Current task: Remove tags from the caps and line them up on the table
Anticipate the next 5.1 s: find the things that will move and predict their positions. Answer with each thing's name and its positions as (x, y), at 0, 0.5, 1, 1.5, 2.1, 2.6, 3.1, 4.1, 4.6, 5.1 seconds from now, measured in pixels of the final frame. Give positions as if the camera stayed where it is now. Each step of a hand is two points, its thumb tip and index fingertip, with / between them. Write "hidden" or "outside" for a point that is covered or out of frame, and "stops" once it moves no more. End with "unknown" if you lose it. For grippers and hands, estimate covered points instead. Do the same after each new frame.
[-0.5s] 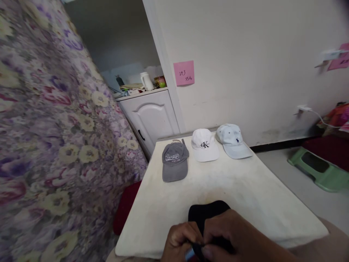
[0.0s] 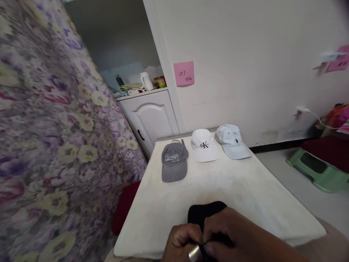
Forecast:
black baseball cap: (208, 228) (208, 228) (209, 228) (212, 229) (212, 229) (214, 229) stops
left hand: (203, 247)/(200, 254) (208, 246)/(202, 253) (211, 246)/(206, 252) (216, 248)/(210, 253) (220, 258)/(211, 258) (220, 257)/(216, 261) (220, 252)/(217, 261) unknown
right hand: (214, 255)/(214, 259) (213, 252)/(217, 254) (221, 250)/(222, 249) (228, 251)/(229, 253) (224, 248)/(225, 251) (231, 254)/(233, 259) (229, 253)/(231, 255) outside/(229, 257) outside/(231, 257) (234, 261)/(237, 258)

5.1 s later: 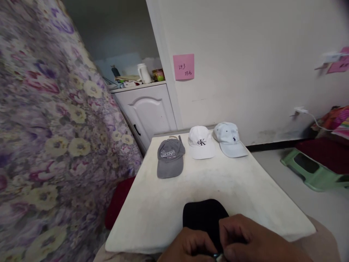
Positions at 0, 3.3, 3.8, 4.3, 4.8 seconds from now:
black baseball cap: (209, 229) (214, 227) (215, 229) (216, 229) (219, 229)
right hand: (227, 261)/(229, 259) (247, 253)/(243, 246) (247, 261)/(235, 245) outside/(243, 247) outside/(237, 244)

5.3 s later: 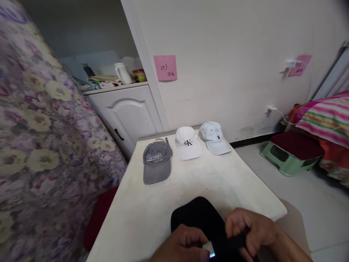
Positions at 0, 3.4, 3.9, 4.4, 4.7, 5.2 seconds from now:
right hand: (254, 256)/(228, 243) (218, 240)/(221, 239) (216, 236)/(214, 236) (217, 235)/(215, 235) (220, 239)/(215, 240) (219, 239)/(217, 240)

